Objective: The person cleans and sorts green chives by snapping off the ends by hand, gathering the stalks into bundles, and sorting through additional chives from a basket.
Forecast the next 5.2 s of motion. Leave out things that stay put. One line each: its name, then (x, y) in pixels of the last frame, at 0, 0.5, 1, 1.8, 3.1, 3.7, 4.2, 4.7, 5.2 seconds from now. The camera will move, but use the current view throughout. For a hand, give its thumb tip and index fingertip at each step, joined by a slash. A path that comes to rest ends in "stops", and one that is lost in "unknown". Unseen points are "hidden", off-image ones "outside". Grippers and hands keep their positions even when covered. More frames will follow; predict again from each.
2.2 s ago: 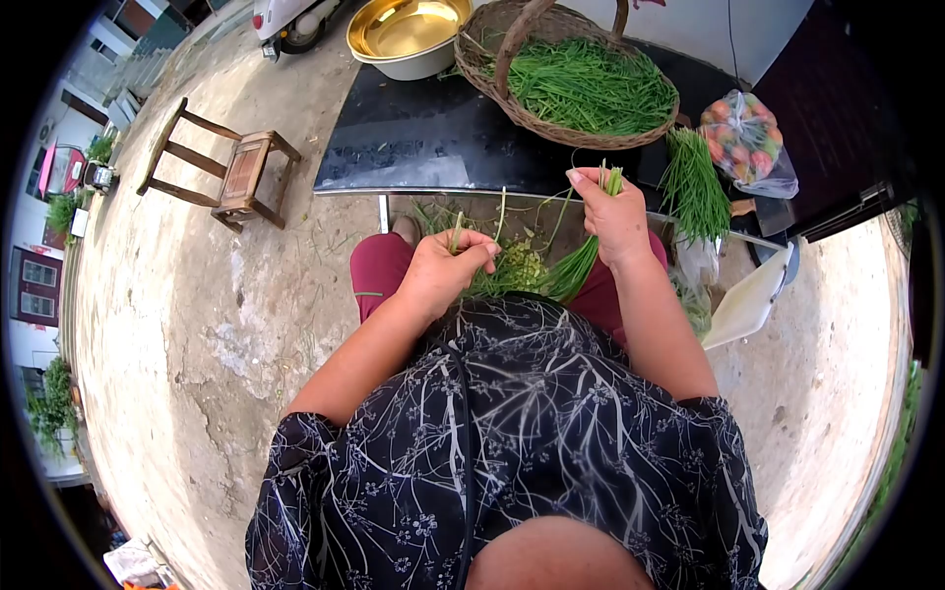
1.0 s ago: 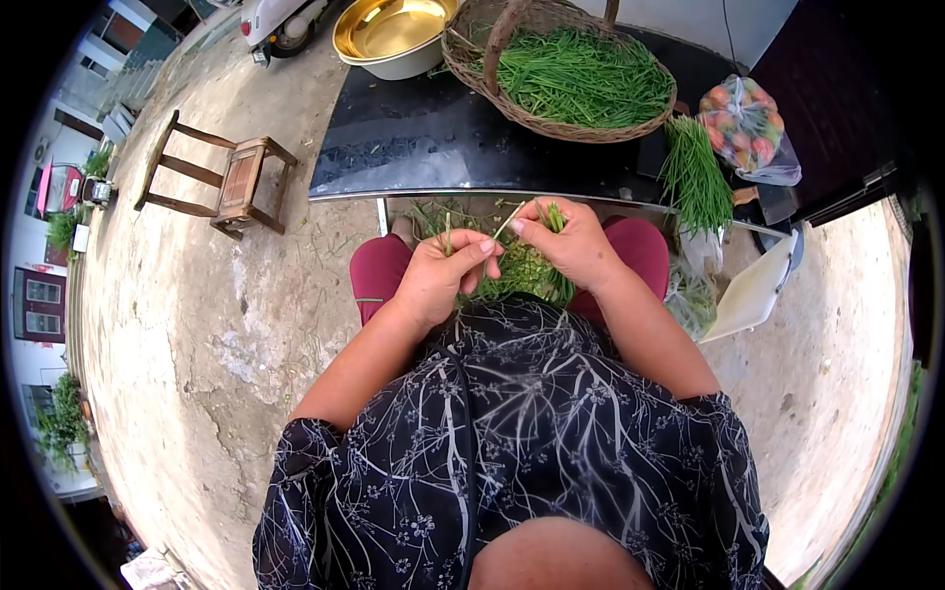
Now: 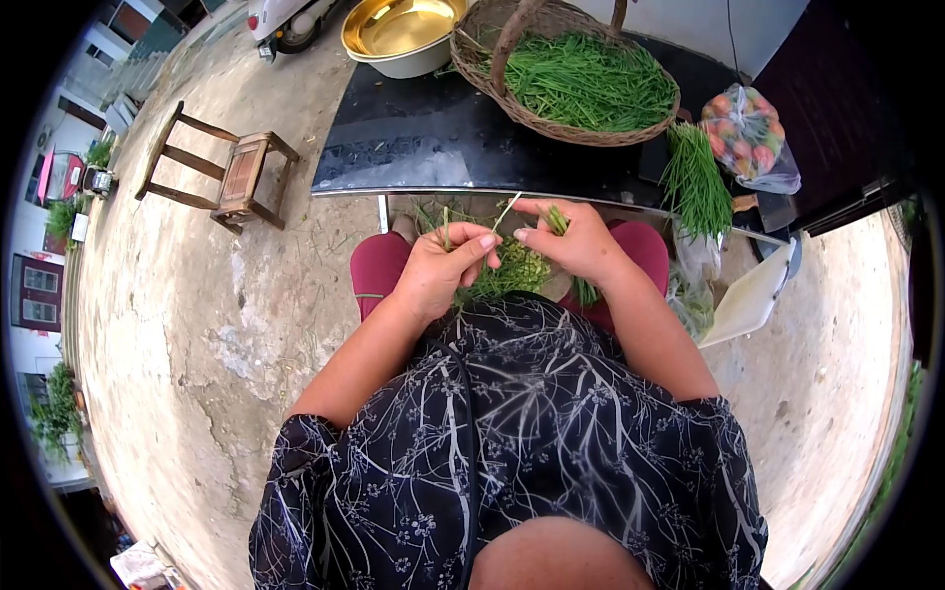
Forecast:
small bundle of trimmed chives: (569, 248) (596, 231) (575, 236) (532, 252) (571, 246) (552, 249) (587, 244) (561, 250) (563, 253)
single chive stalk: (501, 218) (555, 207) (561, 218) hidden hidden hidden hidden hidden hidden
single chive stalk: (446, 232) (455, 237) (434, 223) (478, 250) (523, 220) (506, 219) (511, 223) stops
left hand: (489, 238)/(496, 240) (491, 253)/(496, 252) (470, 235)/(473, 207) (512, 259)/(515, 251) (509, 248)/(507, 237) (502, 244)/(499, 238) (488, 247)/(488, 244) (500, 245)/(505, 245) (496, 242)/(507, 253)
right hand: (521, 236)/(518, 218) (636, 149)/(613, 150) (594, 176)/(571, 186) (487, 236)/(483, 235) (542, 196)/(543, 198) (517, 215)/(519, 215) (551, 205)/(554, 207) (515, 228)/(519, 227) (520, 229)/(522, 230)

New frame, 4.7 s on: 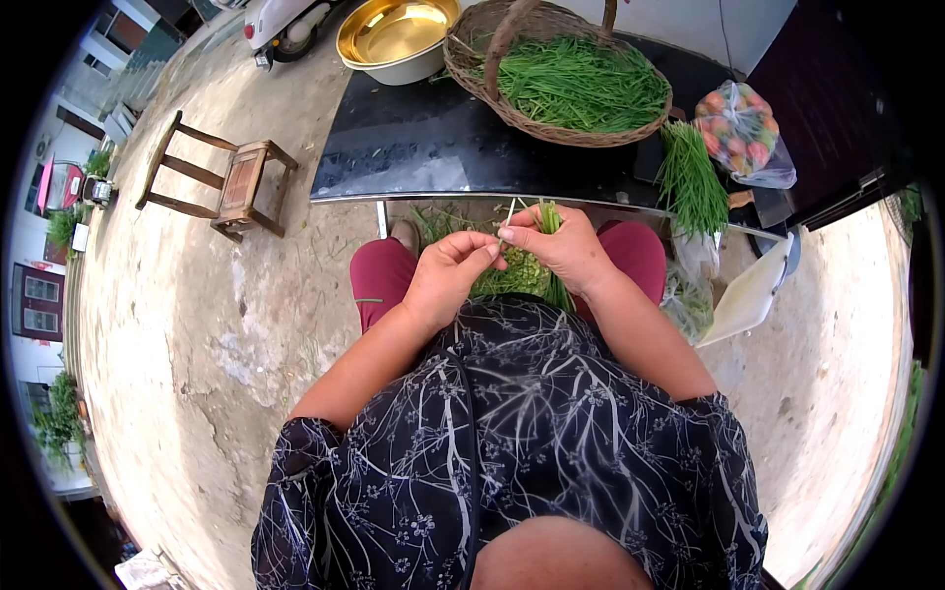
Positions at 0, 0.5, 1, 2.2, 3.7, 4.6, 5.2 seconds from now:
small bundle of trimmed chives: (554, 251) (556, 253) (553, 252) (684, 196) (674, 102) hidden hidden
left hand: (494, 248)/(500, 247) (490, 244)/(501, 255) (494, 236)/(503, 243) (443, 225)/(436, 217) (448, 212)/(443, 204) stops
right hand: (509, 230)/(513, 229) (513, 230)/(515, 232) (512, 231)/(505, 221) (721, 155)/(706, 159) (591, 73)/(591, 57) (483, 44)/(483, 44) (512, 64)/(510, 38)

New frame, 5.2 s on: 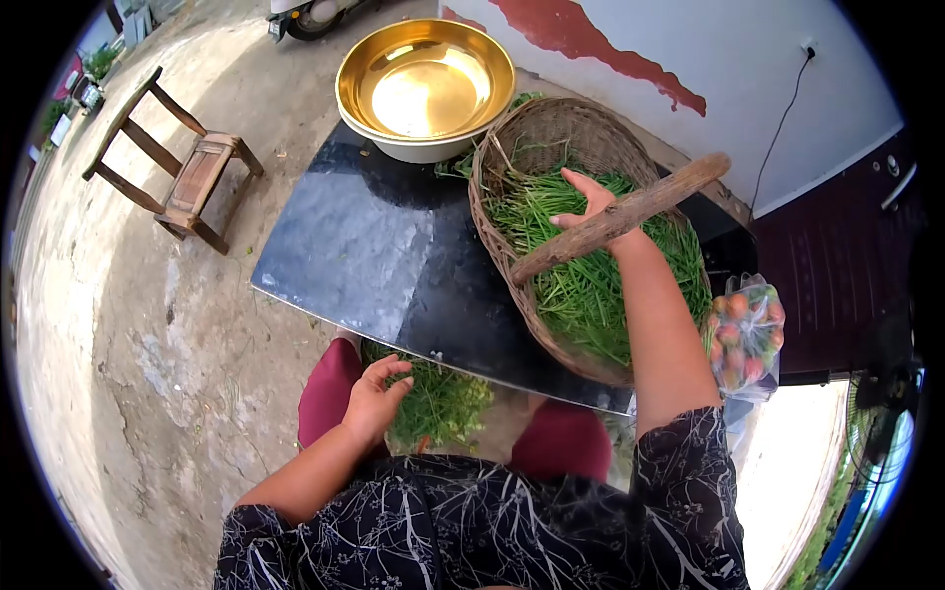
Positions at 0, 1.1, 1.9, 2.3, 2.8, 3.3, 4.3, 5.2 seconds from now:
large bunch of green chives: (569, 218) (591, 224) (632, 281) (655, 314) (747, 387) (573, 532) (378, 534) (380, 537)
grass clump with brown roots: hidden hidden (649, 325) (694, 358) (825, 423) (698, 480) (438, 492) (445, 509)
left hand: (409, 382)/(408, 370) (419, 379)/(419, 362) (627, 322)/(623, 275) (588, 301)/(602, 259) (572, 331)/(581, 280) (553, 561)/(560, 405) (383, 567)/(424, 509) (381, 561)/(426, 516)
right hand: (555, 215)/(566, 167) (602, 233)/(613, 200) (637, 264)/(618, 256) (675, 316)/(667, 291) (780, 399)/(799, 372) (576, 524)/(589, 471) (678, 506)/(620, 503) (443, 544)/(444, 516)

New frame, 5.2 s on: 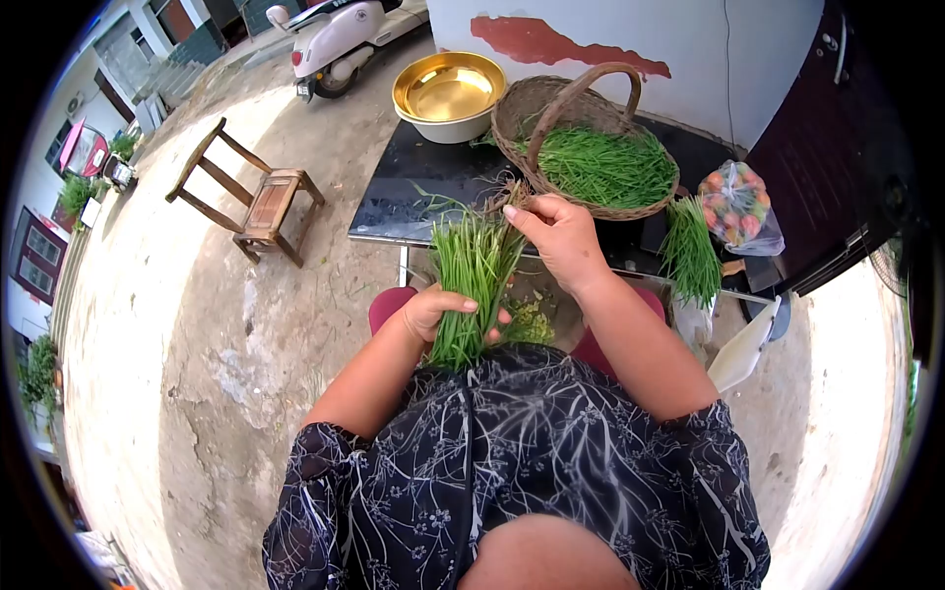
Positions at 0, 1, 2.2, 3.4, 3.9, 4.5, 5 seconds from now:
large bunch of green chives: (472, 280) (435, 274) (437, 275) (470, 294) (461, 290) (471, 298) (472, 294)
grass clump with brown roots: (509, 209) (652, 197) hidden hidden hidden hidden hidden
left hand: (474, 306)/(504, 283) (438, 288)/(456, 273) (448, 297)/(457, 277) (474, 324)/(481, 286) (458, 320)/(466, 289) (476, 325)/(481, 283) (477, 321)/(482, 287)
right hand: (511, 215)/(510, 214) (701, 184)/(691, 182) (590, 229)/(594, 225) (517, 250)/(510, 225) (635, 208)/(631, 207) (521, 250)/(523, 250) (537, 233)/(540, 236)

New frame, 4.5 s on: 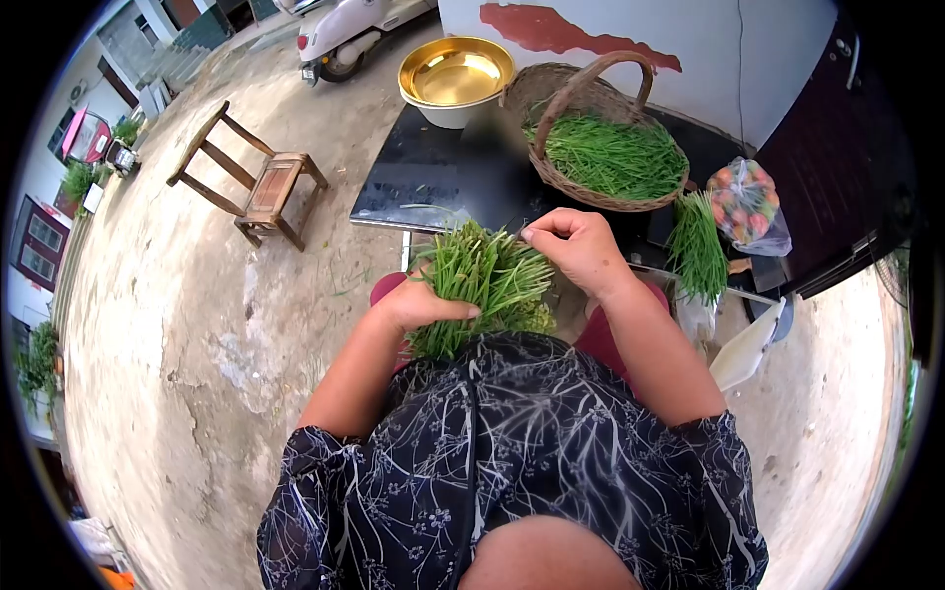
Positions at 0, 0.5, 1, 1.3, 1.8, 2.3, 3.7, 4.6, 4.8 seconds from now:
large bunch of green chives: (472, 286) (474, 282) (456, 275) (424, 264) (472, 275) (447, 266) (481, 257) (449, 244) (402, 242)
medium bunch of pale-stemmed chives: hidden hidden hidden hidden hidden hidden (540, 236) (557, 250) (585, 262)
left hand: (477, 315)/(482, 271) (477, 311)/(483, 276) (457, 296)/(466, 273) (433, 283)/(437, 263) (476, 302)/(473, 270) (456, 280)/(457, 260) (484, 242)/(493, 233) (440, 208)/(449, 210) (383, 199)/(389, 202)
right hand: (525, 238)/(528, 239) (543, 221)/(546, 224) (755, 167)/(744, 168) (687, 194)/(683, 197) (498, 225)/(498, 205) (596, 171)/(587, 174) (523, 231)/(516, 225) (551, 239)/(547, 234) (571, 259)/(574, 250)

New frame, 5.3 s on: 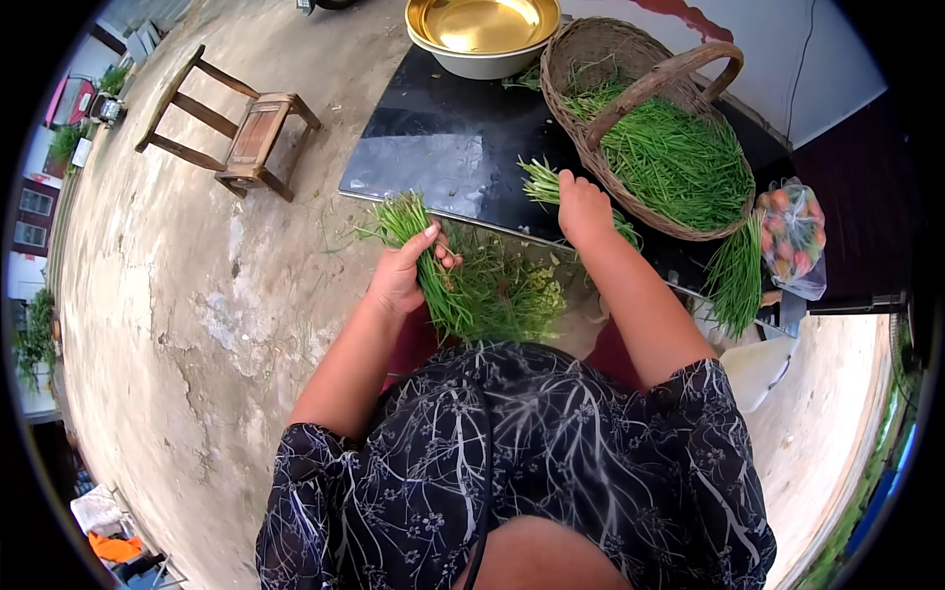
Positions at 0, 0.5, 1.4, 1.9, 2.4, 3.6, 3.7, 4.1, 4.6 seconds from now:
large bunch of green chives: (425, 263) (456, 251) (605, 294) (611, 320) (481, 294) (380, 298) (409, 311) (513, 327) (486, 303)
medium bunch of pale-stemmed chives: (576, 199) (588, 225) stops
left hand: (432, 227)/(436, 232) (461, 220)/(472, 218) (352, 280)/(329, 238) (489, 366)/(456, 222) (507, 292)/(533, 257) (392, 274)/(404, 267) (431, 293)/(441, 283) (547, 360)/(551, 322) (527, 308)/(536, 283)
right hand: (569, 204)/(566, 182) (484, 274)/(500, 197) (614, 336)/(610, 324) (617, 373)/(576, 337) (504, 371)/(516, 326) (576, 334)/(589, 300) (557, 328)/(581, 265) (511, 383)/(505, 339) (531, 351)/(519, 315)

